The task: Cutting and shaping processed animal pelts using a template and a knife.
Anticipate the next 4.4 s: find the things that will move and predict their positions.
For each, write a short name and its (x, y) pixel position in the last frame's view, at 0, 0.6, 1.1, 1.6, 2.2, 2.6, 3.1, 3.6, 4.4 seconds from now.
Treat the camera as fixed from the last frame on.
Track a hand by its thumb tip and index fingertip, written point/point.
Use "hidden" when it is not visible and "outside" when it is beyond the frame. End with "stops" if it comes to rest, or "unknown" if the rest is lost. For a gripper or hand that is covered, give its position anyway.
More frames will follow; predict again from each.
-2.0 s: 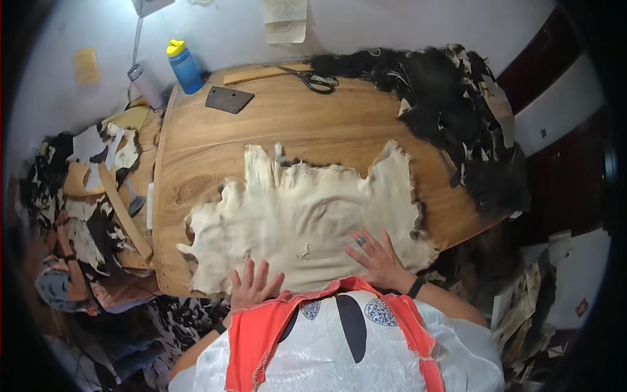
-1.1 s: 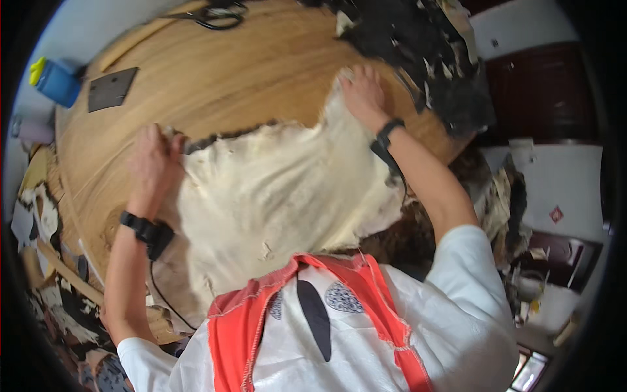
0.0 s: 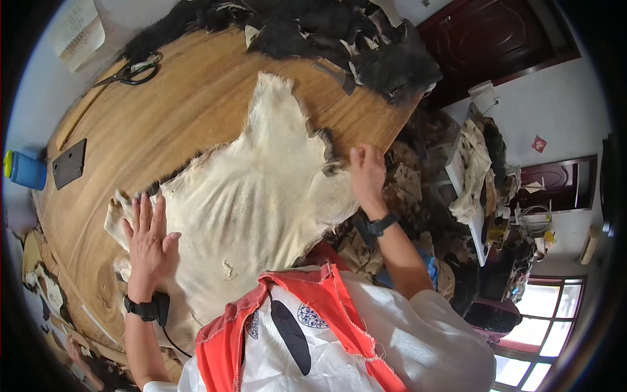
cream animal pelt: (240, 211) (225, 220) (207, 237) (180, 246) (177, 247) (190, 267) (189, 266) (204, 277) (193, 283)
left hand: (177, 234)/(157, 200) (167, 245)/(150, 209) (147, 263)/(119, 255) (114, 246)/(121, 259) (157, 273)/(128, 284) (126, 287)/(114, 295) (108, 284)/(114, 287) (175, 318)/(150, 327) (134, 349)/(137, 348)
right hand: (348, 155)/(356, 151) (327, 136)/(332, 131) (252, 171)/(236, 138) (220, 322)/(191, 330) (177, 266)/(158, 275) (171, 274)/(136, 275) (167, 279)/(131, 277) (176, 291)/(138, 281) (173, 296)/(136, 285)

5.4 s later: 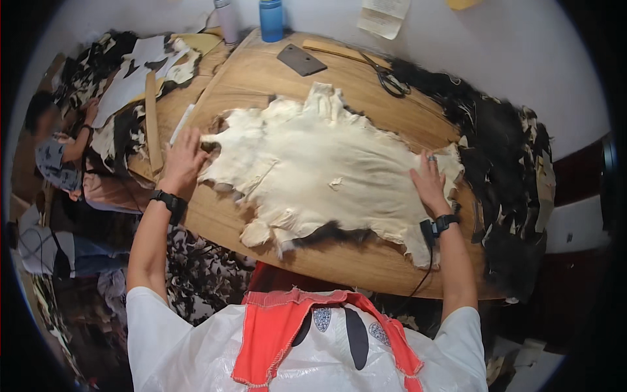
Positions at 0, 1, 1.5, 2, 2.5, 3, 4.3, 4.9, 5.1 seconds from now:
cream animal pelt: (328, 171) (338, 170) (342, 171) (342, 174) (356, 176) (397, 177) stops
taped green and tan template: (545, 186) (545, 186) (545, 186) (545, 186) (545, 186) (545, 186) (543, 189) (530, 123) (382, 101)
left hand: (201, 152)/(195, 131) (255, 197)/(256, 193) (291, 177)/(293, 148) (292, 181)/(291, 153) (312, 234)/(310, 224) (295, 184)/(295, 151) (273, 162)/(266, 129) (278, 167)/(266, 135) (257, 174)/(247, 145)
right hand: (408, 172)/(424, 152) (278, 180)/(281, 146) (270, 225)/(268, 223) (298, 265)/(289, 260) (301, 188)/(310, 156) (294, 181)/(310, 149) (535, 208)/(544, 203) (509, 117)/(507, 120) (398, 175)/(393, 161)

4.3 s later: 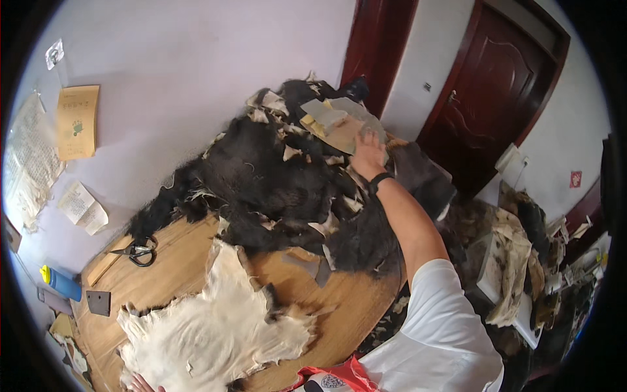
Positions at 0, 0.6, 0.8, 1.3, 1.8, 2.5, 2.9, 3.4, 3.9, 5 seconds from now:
taped green and tan template: (341, 122) (217, 141) (125, 319) (166, 371) (162, 381) (158, 389) (163, 380) (166, 378) (164, 380) (165, 389)
left hand: (160, 389)/(135, 376) (167, 384)/(141, 373) outside/(144, 387) outside outside outside stops
right hand: (351, 151)/(354, 134) (215, 156)/(220, 157) (201, 333)/(189, 326) (228, 365)/(206, 369) (225, 363)/(199, 362) (220, 380)/(197, 376) (231, 377)/(218, 374) (233, 382)/(224, 380) (229, 381)/(223, 378) (236, 383)/(233, 382)

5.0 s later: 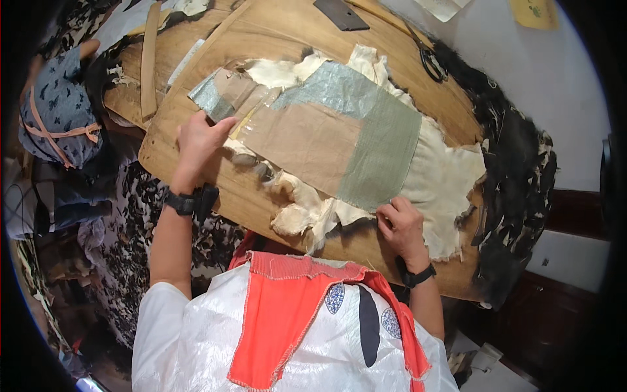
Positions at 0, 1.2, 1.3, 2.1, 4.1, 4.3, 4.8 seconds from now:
taped green and tan template: (318, 132) (322, 133) (322, 133) (329, 120) stops
left hand: (230, 122)/(219, 129) (258, 156)/(265, 153) (258, 156)/(264, 153) (302, 186)/(299, 144) (319, 162)/(308, 121) (318, 214)/(318, 173) (333, 236)/(338, 200)
right hand: (382, 217)/(385, 215) (380, 213)/(387, 210) (380, 213)/(387, 209) (389, 165)/(382, 148) (482, 213)/(485, 208) (494, 227)/(495, 223) (478, 214)/(483, 203)

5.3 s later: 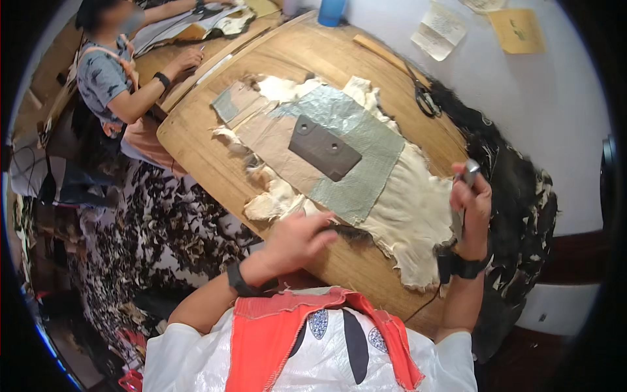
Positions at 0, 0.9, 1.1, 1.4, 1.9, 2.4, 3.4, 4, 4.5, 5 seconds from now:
cream animal pelt: (402, 196) (297, 96) (299, 95) (406, 190) stops
steel-handled fur knife: (468, 181) (250, 108) (244, 105) (259, 121) (285, 141) (320, 171) (328, 176) (364, 212) (401, 215) (353, 198)
long narrow pelt strip: hidden hidden hidden (244, 142) (248, 154) (253, 178) (275, 201) (274, 226) (278, 119) (279, 104)
left hand: (326, 235)/(323, 210) (226, 138)/(221, 137) (224, 134)/(221, 134) (217, 125)/(211, 126) (194, 117)/(188, 116) (153, 108)/(148, 102) (274, 191)/(270, 187) (284, 221)/(278, 215) (310, 126)/(308, 106) (366, 222)/(356, 221)
right hand: (459, 183)/(451, 174) (234, 120)/(232, 122) (230, 122)/(228, 122) (247, 137)/(244, 135) (271, 161)/(261, 159) (306, 192)/(297, 189) (314, 198)/(307, 195) (351, 225)/(341, 222) (386, 220)/(384, 232) (373, 227)/(379, 224)

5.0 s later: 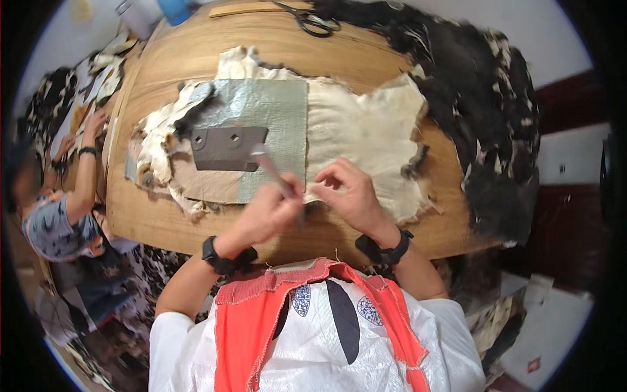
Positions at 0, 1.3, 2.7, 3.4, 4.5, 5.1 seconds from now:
cream animal pelt: (333, 137) (330, 139) (240, 78) (240, 78) (235, 79) (272, 161)
taped green and tan template: (235, 142) (235, 142) (235, 142) (235, 142) (240, 145) (295, 119)
dark metal weight plate with two holes: (228, 148) (228, 148) (228, 148) (228, 148) (228, 148) (311, 108)
steel-handled fur knife: (278, 178) (283, 163) (325, 84) (344, 156) (332, 161) (301, 82)
long narrow pelt strip: (165, 142) (165, 142) (165, 142) (161, 130) (157, 66) (157, 66)
left hand: (300, 198)/(295, 198) (300, 167)/(299, 162) (328, 99)/(321, 97) (169, 109)/(168, 111) (185, 143)/(180, 144) (305, 197)/(290, 175)
right hand: (311, 198)/(319, 189) (332, 202)/(332, 196) (384, 54)/(383, 33) (334, 159)/(343, 160) (321, 172)/(334, 168) (300, 91)/(294, 77)

